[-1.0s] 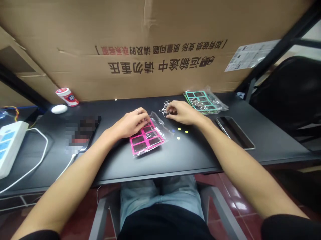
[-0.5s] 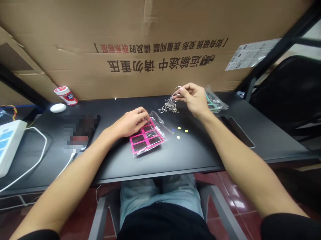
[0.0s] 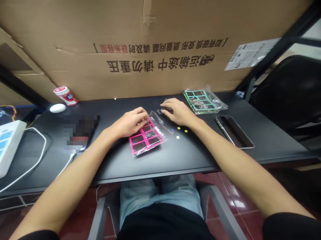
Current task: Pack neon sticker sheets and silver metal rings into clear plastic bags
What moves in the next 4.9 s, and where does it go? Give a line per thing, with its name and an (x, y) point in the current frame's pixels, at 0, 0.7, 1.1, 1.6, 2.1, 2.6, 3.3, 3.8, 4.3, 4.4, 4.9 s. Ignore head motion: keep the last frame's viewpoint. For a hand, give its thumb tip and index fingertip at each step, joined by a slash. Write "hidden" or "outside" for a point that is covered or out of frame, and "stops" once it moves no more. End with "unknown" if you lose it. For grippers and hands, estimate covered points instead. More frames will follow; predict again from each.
clear bag of pink sticker sheets: (146, 136) (146, 135) (146, 135) (151, 134) (152, 138) (153, 137) (155, 133) (153, 137) (152, 140) stops
bunch of silver metal rings: (165, 108) (171, 104) stops
right hand: (163, 110)/(160, 106) (166, 120)/(160, 119) (163, 125)/(165, 125) (159, 115)/(160, 115) (164, 113)/(162, 111) (166, 115)/(168, 115) (157, 112)/(157, 113) (155, 123)/(153, 125) (175, 114)/(174, 113) (174, 118)/(172, 116) (172, 120)/(172, 119)

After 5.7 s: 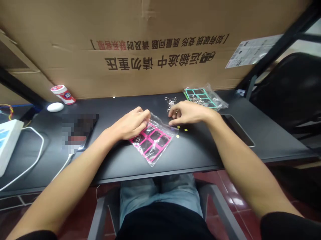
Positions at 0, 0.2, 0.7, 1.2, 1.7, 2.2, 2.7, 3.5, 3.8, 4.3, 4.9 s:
right hand: (170, 124)/(171, 120) (173, 123)/(172, 123) (165, 110)/(163, 110) (177, 111)/(178, 110) (172, 103)/(175, 104) (165, 102)/(169, 104) (170, 109)/(170, 109) (171, 109)/(172, 110) (161, 120)/(161, 119) (170, 109)/(170, 106) (175, 101)/(175, 103)

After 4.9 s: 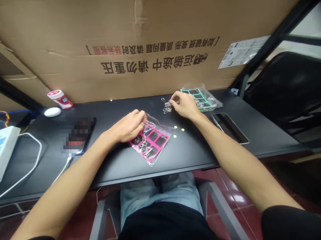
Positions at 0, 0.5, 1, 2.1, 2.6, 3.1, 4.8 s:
right hand: (170, 102)/(171, 104) (166, 112)/(163, 111) (166, 106)/(167, 108) (170, 109)/(174, 110) (171, 111)/(171, 113) (170, 114)/(170, 116) (169, 105)/(167, 100)

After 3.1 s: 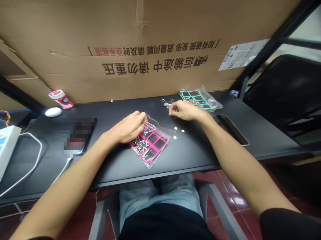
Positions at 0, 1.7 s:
right hand: (171, 115)/(171, 117) (170, 106)/(167, 101)

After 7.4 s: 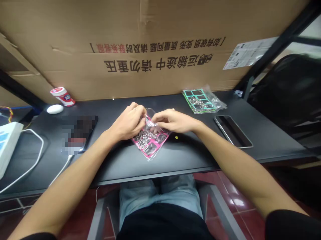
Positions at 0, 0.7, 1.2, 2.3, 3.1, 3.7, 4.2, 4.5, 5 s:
clear bag of pink sticker sheets: (150, 136) (148, 114) (149, 115) (200, 83) (204, 94) stops
bunch of silver metal rings: (147, 135) (156, 123) (158, 123) (198, 90) (197, 99) stops
left hand: (144, 118)/(145, 119) (139, 106)/(132, 97) (136, 107)/(135, 100) (141, 113)/(140, 112) (144, 123)/(145, 113) (145, 125)/(147, 113) (145, 125)/(147, 111) (145, 125)/(147, 110) unknown
right hand: (155, 124)/(151, 126) (160, 105)/(160, 106) (164, 103)/(160, 101) (212, 86)/(209, 82) (168, 103)/(164, 95) (158, 119)/(155, 109) (172, 111)/(162, 107) (176, 109)/(167, 109) (174, 109)/(168, 107)

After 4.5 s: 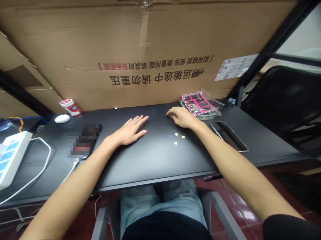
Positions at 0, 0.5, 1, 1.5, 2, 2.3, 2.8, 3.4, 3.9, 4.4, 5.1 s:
small yellow dot sticker: hidden hidden hidden (156, 139) (164, 125) (164, 125) (164, 125) (164, 125) (164, 125) (164, 125) hidden
right hand: (175, 117)/(166, 116) (173, 116)/(168, 115) (173, 118)/(167, 115) (159, 140)/(153, 139) (165, 125)/(162, 125) (165, 121)/(168, 122) (163, 123)/(169, 123) (163, 123)/(169, 123) (164, 124)/(169, 123) (163, 125)/(169, 123) (194, 95)/(196, 91)

